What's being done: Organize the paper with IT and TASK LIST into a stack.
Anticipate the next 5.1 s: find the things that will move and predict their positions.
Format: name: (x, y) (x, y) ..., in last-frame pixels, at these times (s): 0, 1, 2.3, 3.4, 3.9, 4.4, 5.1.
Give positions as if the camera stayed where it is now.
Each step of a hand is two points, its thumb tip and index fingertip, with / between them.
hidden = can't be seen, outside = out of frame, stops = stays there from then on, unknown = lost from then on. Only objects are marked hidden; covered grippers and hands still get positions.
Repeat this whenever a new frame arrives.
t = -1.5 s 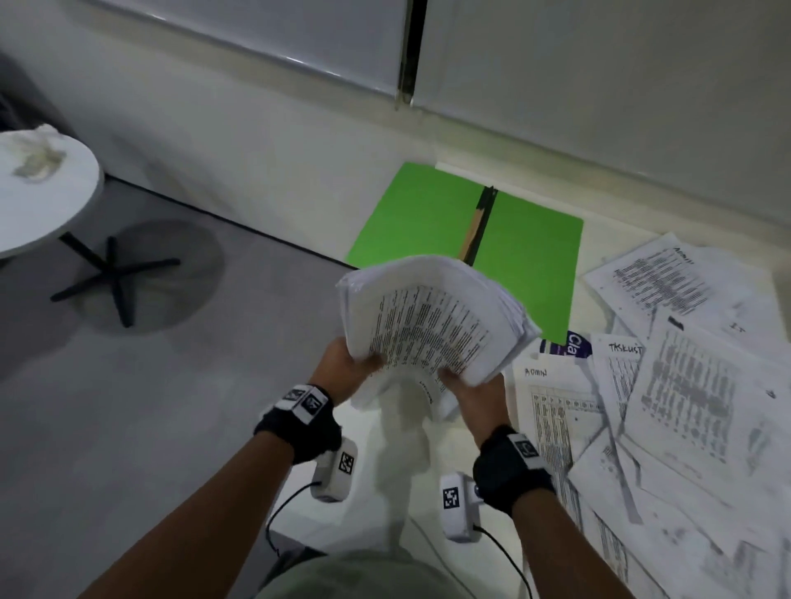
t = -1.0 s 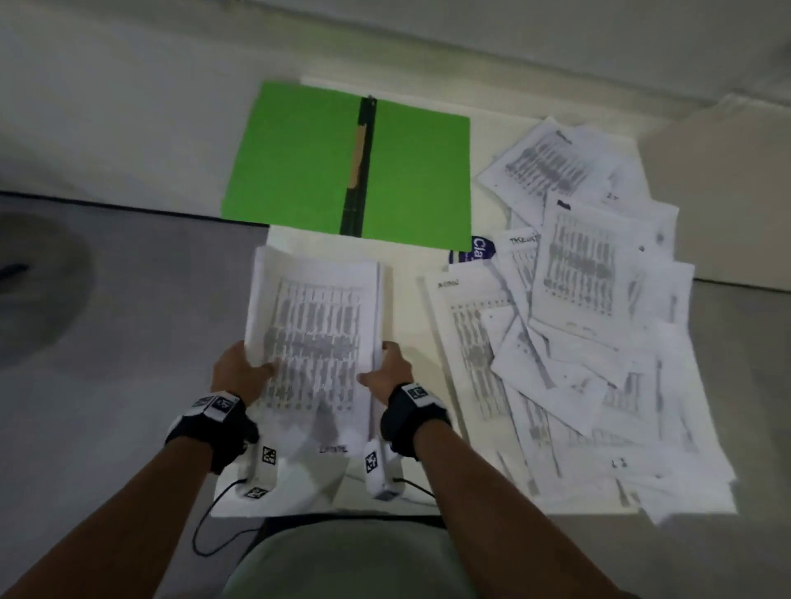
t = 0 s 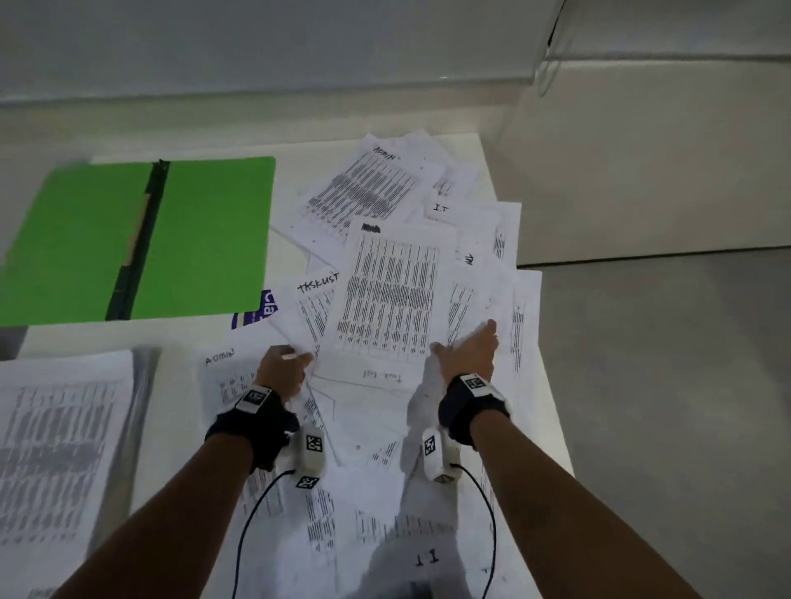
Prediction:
bundle of IT and TASK LIST papers: (389, 299) (339, 344) (318, 398) (367, 389) (391, 423) (409, 431) (365, 421)
left hand: (310, 354)/(298, 357) (308, 362)/(291, 363) (267, 404)/(258, 405) (323, 394)/(312, 386) (353, 411)/(334, 385) (369, 427)/(358, 420) (314, 421)/(308, 419)
right hand: (437, 344)/(487, 323) (396, 377)/(400, 328) (481, 372)/(526, 353) (483, 388)/(489, 387) (509, 433)/(535, 424) (485, 449)/(546, 416) (498, 369)/(504, 377)

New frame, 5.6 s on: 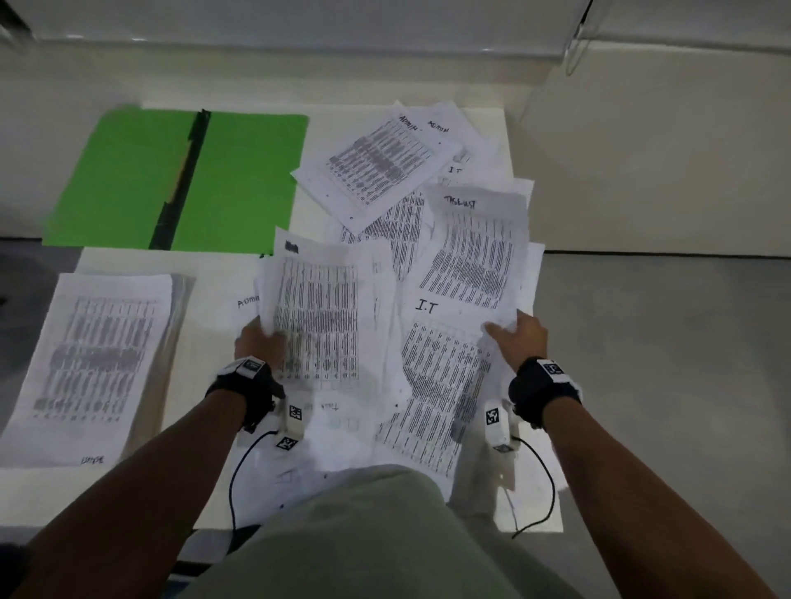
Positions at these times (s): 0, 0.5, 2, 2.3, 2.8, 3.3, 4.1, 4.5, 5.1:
bundle of IT and TASK LIST papers: (321, 327) (291, 317) (332, 384) (330, 388) (313, 380) (316, 376) (255, 403) (273, 411) (295, 436)
printed sheet headed TASKLIST: (472, 257) (435, 113) (343, 250) (387, 199) (337, 369) (292, 380) (175, 414) (206, 430) (279, 474)
printed sheets marked I.T: hidden hidden hidden hidden hidden (421, 371) (420, 391) (420, 392) (440, 404)
left hand: (279, 333)/(273, 329) (246, 324)/(238, 312) (308, 389)/(284, 381) (289, 388)/(276, 377) (272, 336)/(275, 344) (266, 371)/(255, 375) (206, 389)/(196, 387) (223, 395)/(214, 385) (240, 440)/(224, 431)
right hand: (488, 320)/(503, 316) (502, 227)/(505, 226) (408, 273)/(422, 278) (461, 177)/(462, 182) (409, 316)/(410, 322) (427, 330)/(438, 316) (432, 417)/(467, 388) (444, 439)/(479, 416) (489, 431)/(503, 409)

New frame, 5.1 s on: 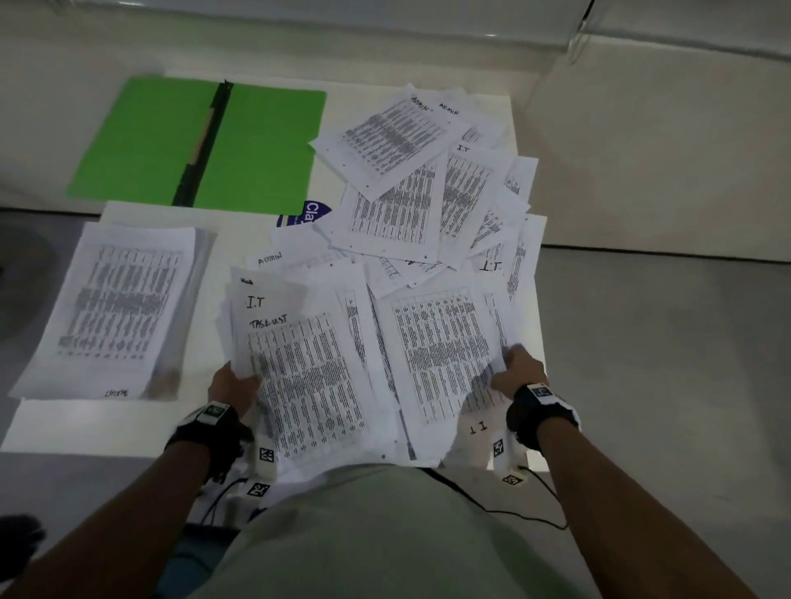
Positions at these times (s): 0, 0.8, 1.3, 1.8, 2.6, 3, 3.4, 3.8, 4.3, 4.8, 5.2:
bundle of IT and TASK LIST papers: (309, 383) (279, 387) (315, 363) (309, 373) (262, 374) (264, 372) (262, 372) (267, 372) (298, 360) (282, 278) (267, 219)
printed sheet headed TASKLIST: (309, 387) (282, 392) (254, 378) hidden hidden hidden hidden hidden hidden hidden hidden
printed sheets marked I.T: (447, 356) (364, 265) (339, 359) (309, 379) (258, 380) (261, 377) (259, 379) (268, 380) hidden hidden hidden
left hand: (258, 381)/(243, 374) (261, 383)/(252, 382) (208, 354)/(237, 368) (277, 366)/(253, 374) (218, 379)/(201, 369) (221, 381)/(195, 368) (220, 382)/(189, 372) (233, 374)/(217, 377) (244, 347)/(232, 361) (217, 313)/(198, 286) (227, 263)/(196, 220)
right hand: (493, 378)/(507, 360) (423, 264)/(429, 220) (382, 360)/(405, 324) (344, 379)/(344, 343) (361, 345)/(389, 319) (369, 355)/(398, 322) (349, 353)/(374, 330) (344, 246)/(359, 228) (354, 392)/(359, 355) (334, 288)/(351, 280) (322, 267)/(346, 220)

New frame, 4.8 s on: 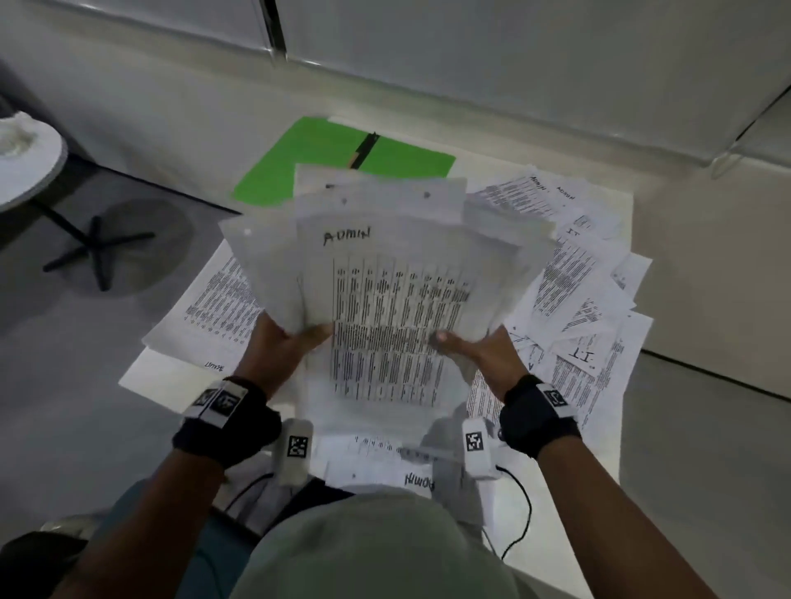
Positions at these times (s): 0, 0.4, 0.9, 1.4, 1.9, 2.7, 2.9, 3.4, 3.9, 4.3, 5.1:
bundle of IT and TASK LIST papers: (393, 315) (397, 261) (391, 274) (397, 281) (389, 279) (388, 271) (386, 280) (378, 274) (419, 223) (399, 302) (396, 296)
left hand: (333, 329)/(326, 302) (356, 290)/(342, 248) (347, 283)/(355, 242) (350, 263)/(357, 238) (354, 257)/(351, 227) (354, 246)/(348, 229) (355, 271)/(348, 249) (335, 234)/(333, 225) (337, 227)/(332, 207) (341, 292)/(339, 277) (329, 238)/(338, 255)
right hand: (437, 338)/(449, 332) (432, 316)/(461, 278) (417, 308)/(442, 272) (417, 308)/(458, 273) (423, 300)/(448, 267) (420, 291)/(441, 264) (413, 313)/(424, 298) (431, 267)/(444, 258) (497, 267)/(519, 241) (451, 346)/(467, 326) (475, 298)/(475, 289)

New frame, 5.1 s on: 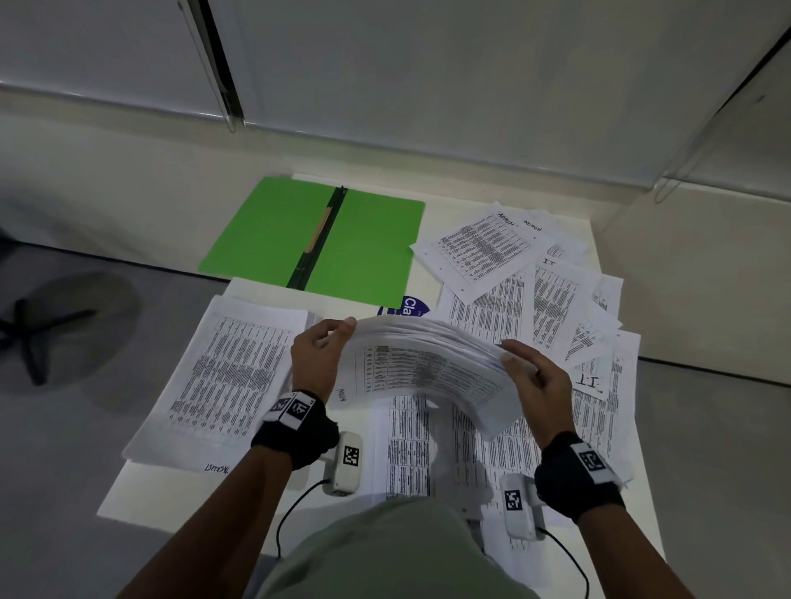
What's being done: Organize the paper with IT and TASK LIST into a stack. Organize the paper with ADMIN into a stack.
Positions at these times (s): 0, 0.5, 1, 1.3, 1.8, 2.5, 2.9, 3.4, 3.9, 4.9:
bundle of IT and TASK LIST papers: (426, 367) (429, 366) (425, 360) (417, 375) (430, 358) (303, 375) (232, 366) (236, 379) stops
small bunch of Task list papers: hidden hidden hidden hidden hidden (501, 429) (501, 429) (501, 429) (501, 429) (485, 433)
left hand: (347, 317)/(353, 331) (347, 337)/(350, 331) (360, 360)/(351, 346) (358, 382)/(345, 365) (386, 317)/(393, 290) (256, 408)/(249, 412) (176, 387)/(172, 385) (192, 367)/(171, 356) (201, 358)/(172, 343) (405, 430)/(397, 431)
right hand: (506, 357)/(502, 347) (507, 389)/(523, 356) (487, 382)/(497, 359) (482, 405)/(497, 379) (460, 347)/(468, 347) (327, 412)/(337, 403) (235, 401)/(260, 398) (280, 376)/(317, 367) (278, 383)/(302, 374) (507, 460)/(551, 436)

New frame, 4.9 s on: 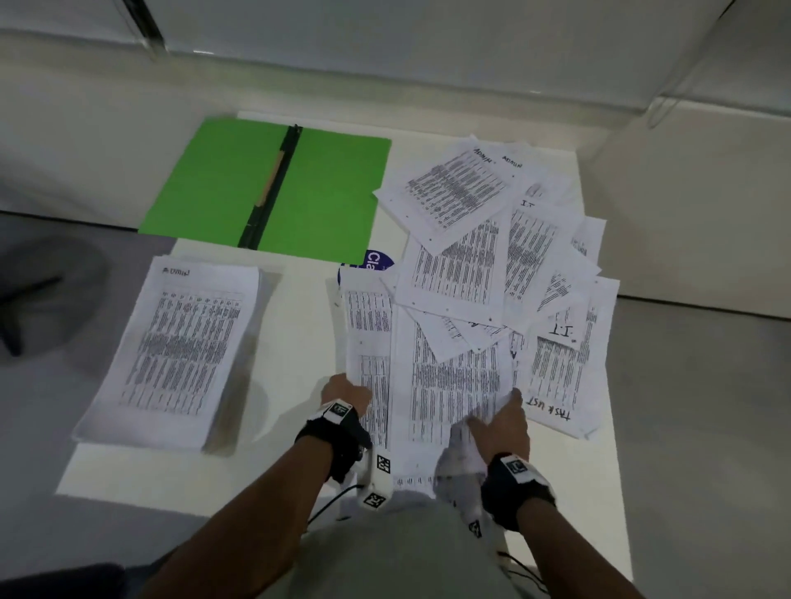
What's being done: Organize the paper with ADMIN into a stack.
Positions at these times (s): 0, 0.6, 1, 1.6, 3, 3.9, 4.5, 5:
small bunch of Task list papers: (451, 389) (387, 390) (329, 372) (348, 291) (365, 307) stops
printed sheets headed ADMIN: (455, 190) (455, 190) (455, 190) (455, 190) (513, 240) (505, 275) (514, 246) (477, 233)
left hand: (366, 392)/(358, 394) (336, 355)/(313, 370) (296, 361)/(281, 357) (324, 279)/(307, 279) (337, 300)/(332, 296) stops
right hand: (470, 417)/(517, 391) (427, 422)/(452, 398) (455, 372)/(458, 375) (471, 247)/(487, 244) (545, 260)/(569, 255) (559, 285)/(564, 293) (533, 265)/(549, 273) (506, 240)/(533, 234)

